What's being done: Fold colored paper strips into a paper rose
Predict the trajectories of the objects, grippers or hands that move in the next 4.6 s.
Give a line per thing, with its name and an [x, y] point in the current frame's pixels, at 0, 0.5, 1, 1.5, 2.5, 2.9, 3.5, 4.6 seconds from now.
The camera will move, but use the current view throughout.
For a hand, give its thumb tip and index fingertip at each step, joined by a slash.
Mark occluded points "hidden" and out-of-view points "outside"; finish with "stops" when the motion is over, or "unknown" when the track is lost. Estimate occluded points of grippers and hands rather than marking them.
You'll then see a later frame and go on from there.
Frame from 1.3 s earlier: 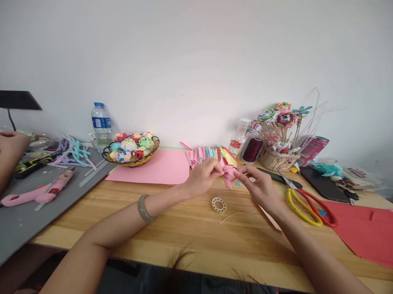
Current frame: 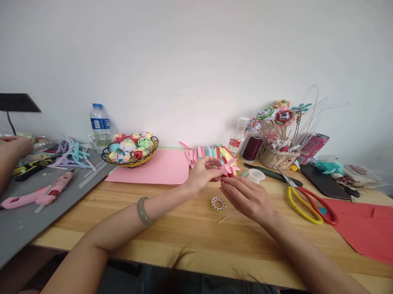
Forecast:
pink and red paper rose: [229, 170] [231, 178] [231, 177] [231, 180] [226, 189] [226, 190] [226, 195] [234, 188]
left hand: [225, 170]/[220, 164] [230, 179]/[231, 171] [229, 180]/[233, 173] [229, 182]/[230, 179] [227, 179]/[225, 178] [227, 182]/[225, 179] [227, 185]/[226, 181] [232, 187]/[237, 190]
right hand: [227, 192]/[219, 190] [235, 177]/[232, 167] [238, 179]/[236, 175] [236, 180]/[235, 178] [228, 176]/[230, 182] [228, 181]/[229, 182] [228, 183]/[231, 186] [239, 190]/[236, 190]

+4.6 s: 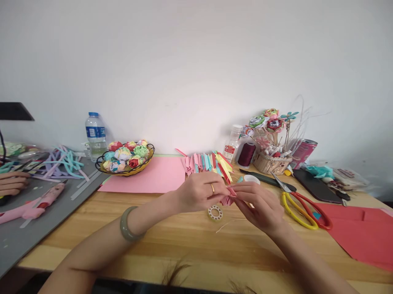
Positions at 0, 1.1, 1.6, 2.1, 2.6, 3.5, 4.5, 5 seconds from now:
pink and red paper rose: [228, 196] [233, 204] [231, 202] [224, 204] [221, 207] [222, 183] stops
right hand: [234, 198]/[231, 198] [251, 223]/[244, 224] [239, 194]/[238, 199] [230, 194]/[224, 197] [228, 196]/[225, 200] [243, 183]/[241, 183] [230, 183]/[233, 191] [233, 185]/[235, 194]

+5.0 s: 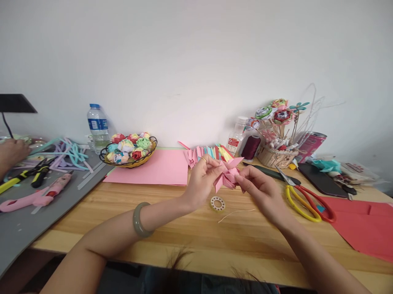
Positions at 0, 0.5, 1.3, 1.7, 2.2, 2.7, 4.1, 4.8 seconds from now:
pink and red paper rose: [228, 175] [230, 180] [230, 190] [231, 177] [233, 177] [234, 177] [226, 196] [220, 191]
left hand: [226, 167]/[218, 168] [227, 165]/[220, 168] [229, 172]/[225, 171] [230, 176]/[236, 164] [233, 178]/[239, 177] [231, 177]/[233, 179] [230, 191]/[228, 188] [223, 182]/[220, 179]
right hand: [237, 177]/[239, 186] [253, 165]/[247, 163] [238, 187]/[237, 183] [241, 184]/[235, 176] [239, 184]/[234, 175] [238, 185]/[233, 177] [235, 191]/[236, 192] [223, 182]/[223, 182]

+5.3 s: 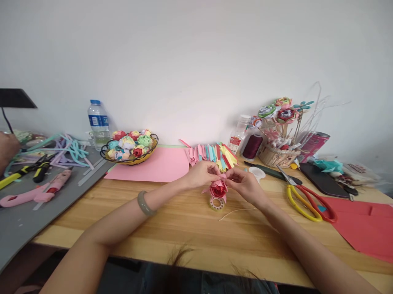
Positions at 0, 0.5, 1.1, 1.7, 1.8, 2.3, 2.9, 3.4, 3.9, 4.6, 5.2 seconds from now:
pink and red paper rose: [219, 188] [219, 185] [223, 173] [222, 173] [223, 174] [215, 162] [219, 174] [217, 178] [215, 179] [219, 178] [223, 185]
left hand: [222, 178]/[219, 178] [216, 176]/[221, 179] [227, 186]/[229, 163] [230, 183]/[235, 162] [230, 180]/[234, 165] [224, 164]/[224, 152] [224, 169]/[228, 163] [223, 164]/[219, 175] [222, 163]/[224, 169] [219, 163]/[220, 167] [221, 162]/[220, 170]
right hand: [222, 180]/[223, 181] [226, 179]/[224, 179] [235, 172]/[232, 170] [228, 171]/[230, 179] [229, 170]/[231, 178] [233, 169]/[235, 178] [230, 175]/[225, 168] [227, 176]/[222, 170] [226, 180]/[220, 177] [228, 169]/[223, 165] [223, 173]/[222, 171]

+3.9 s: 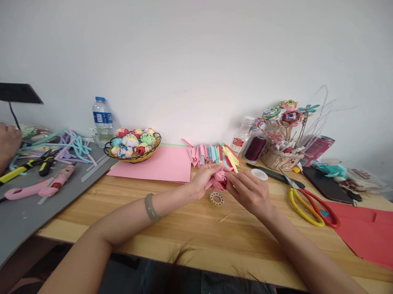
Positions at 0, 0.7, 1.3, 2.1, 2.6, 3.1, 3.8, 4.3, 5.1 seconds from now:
pink and red paper rose: [218, 180] [221, 179] [225, 186] [227, 189] [226, 188] [228, 186] [228, 183] [227, 186] [224, 189]
left hand: [225, 164]/[227, 170] [223, 164]/[223, 168] [224, 163]/[223, 171] [229, 179]/[228, 178] [228, 178]/[221, 177] [231, 178]/[225, 176] [230, 176]/[227, 178] [230, 178]/[228, 179] [227, 182]/[224, 178]
right hand: [229, 181]/[223, 178] [231, 170]/[226, 165] [226, 174]/[224, 172] [226, 173]/[225, 174] [227, 174]/[230, 178] [227, 176]/[230, 176] [229, 177]/[232, 179] [229, 179]/[231, 180] [226, 180]/[230, 180]

